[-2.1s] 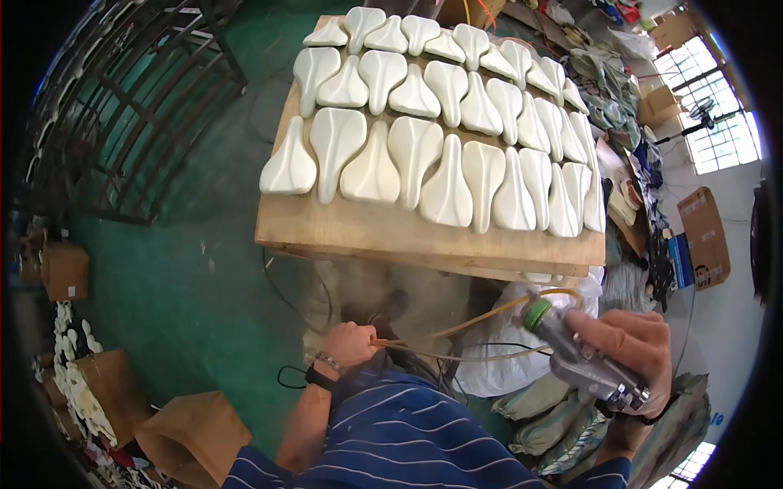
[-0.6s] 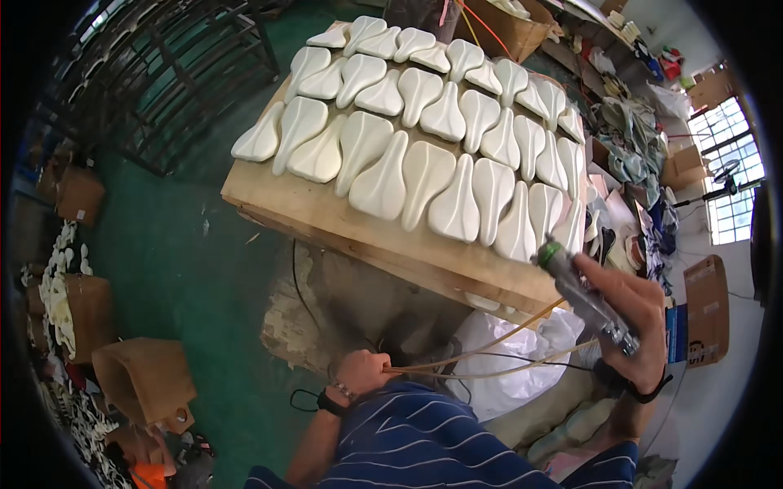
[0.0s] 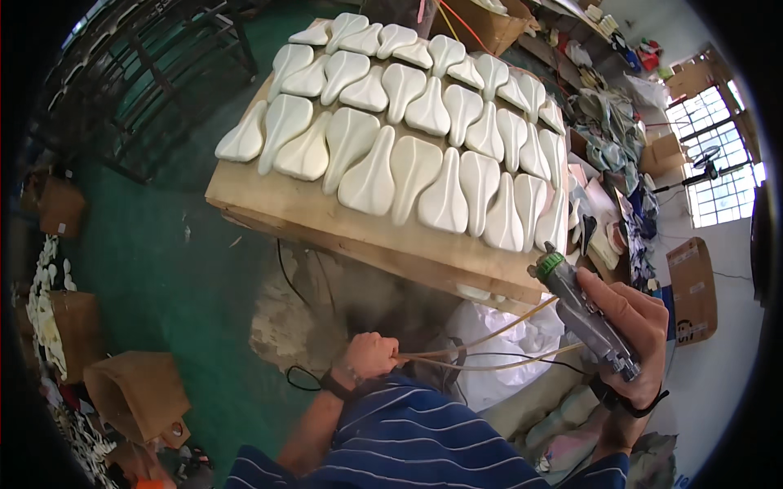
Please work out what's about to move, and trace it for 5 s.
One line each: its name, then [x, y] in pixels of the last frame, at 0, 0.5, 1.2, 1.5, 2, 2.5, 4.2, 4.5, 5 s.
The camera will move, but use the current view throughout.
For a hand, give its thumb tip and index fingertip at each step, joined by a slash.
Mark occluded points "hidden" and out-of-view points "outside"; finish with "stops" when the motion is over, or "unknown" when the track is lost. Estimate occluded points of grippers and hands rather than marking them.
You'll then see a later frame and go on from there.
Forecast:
metal spray gun with green nozzle ring: [585, 315] [572, 348] [596, 357] [599, 333] [610, 334] [631, 319] [654, 340] [647, 341] [649, 350]
pair of tan spray hoses: [462, 356] [467, 351] [481, 354] [483, 349] [487, 352] [498, 357] [514, 358] [518, 356] [520, 361]
left hand: [401, 359]/[391, 355] [421, 353]/[408, 350] [446, 354]/[430, 351] [447, 352]/[430, 348] [448, 354]/[430, 350] [455, 355]/[437, 350] [474, 352]/[463, 348] [484, 351]/[469, 347] [483, 352]/[470, 347]
right hand: [576, 346]/[581, 276] [564, 395]/[566, 315] [598, 366]/[596, 309] [600, 351]/[597, 293] [609, 354]/[611, 300] [623, 342]/[629, 289] [647, 356]/[653, 317] [648, 356]/[649, 319] [642, 368]/[650, 329]

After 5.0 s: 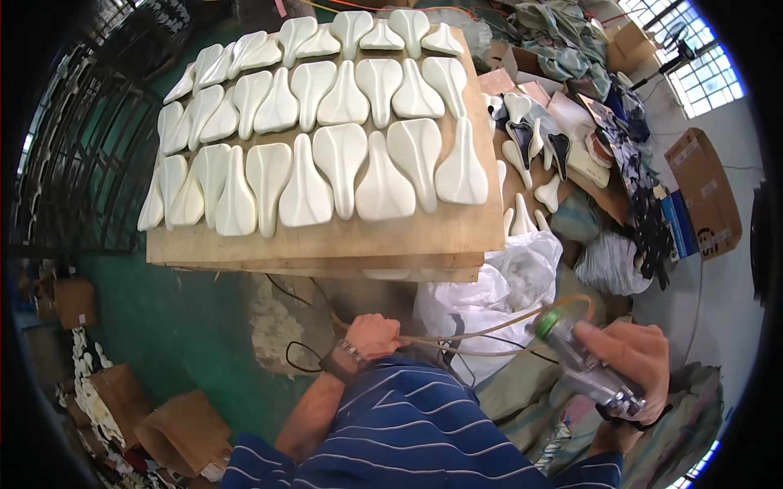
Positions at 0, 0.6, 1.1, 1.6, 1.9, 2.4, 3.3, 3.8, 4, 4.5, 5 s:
metal spray gun with green nozzle ring: [586, 363] [616, 339] [630, 339] [650, 331] [642, 340] [626, 382] hidden hidden hidden hidden hidden
pair of tan spray hoses: [458, 344] [462, 345] [463, 339] [470, 342] [470, 356] [466, 358] hidden hidden hidden hidden hidden
wooden board of white foam bicycle saddles: [294, 139] [294, 139] [294, 139] [294, 139] [294, 139] [294, 139] [294, 139] [300, 138] [290, 125] [268, 96] [267, 82]
left hand: [403, 341]/[389, 337] [408, 341]/[397, 338] [414, 341]/[397, 338] [418, 342]/[402, 336] [417, 343]/[403, 338] [414, 345]/[402, 340] [338, 306]/[331, 285] [272, 254]/[280, 254] [267, 246]/[280, 248] [220, 235]/[240, 239] [224, 236]/[245, 246]
right hand: [575, 391]/[581, 326] [606, 364]/[614, 306] [624, 375]/[632, 308] [637, 362]/[652, 307] [633, 371]/[646, 312] [622, 402]/[633, 353] [496, 277]/[497, 277] [518, 211]/[513, 231] [560, 208]/[552, 229] [597, 200]/[581, 212] [541, 190]/[530, 197]

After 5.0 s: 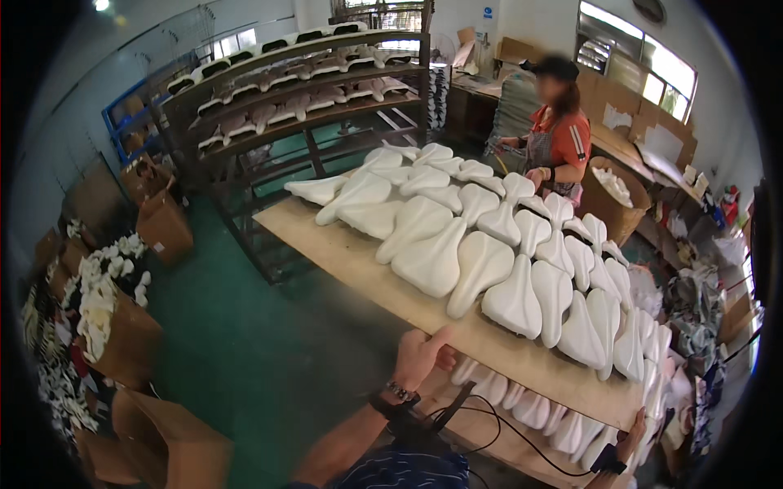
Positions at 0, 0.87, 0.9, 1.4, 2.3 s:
wooden board of white foam bicycle saddles: [492, 242] [478, 254] [475, 253] [449, 234] [366, 215]
left hand: [443, 328]/[445, 348] [408, 317]/[412, 328] [407, 314]/[411, 326] [368, 278]/[370, 286] [273, 261]/[274, 271]
right hand: [642, 407]/[631, 413] [575, 439]/[594, 424] [574, 436]/[592, 422] [550, 408]/[559, 401] [466, 303]/[457, 318]

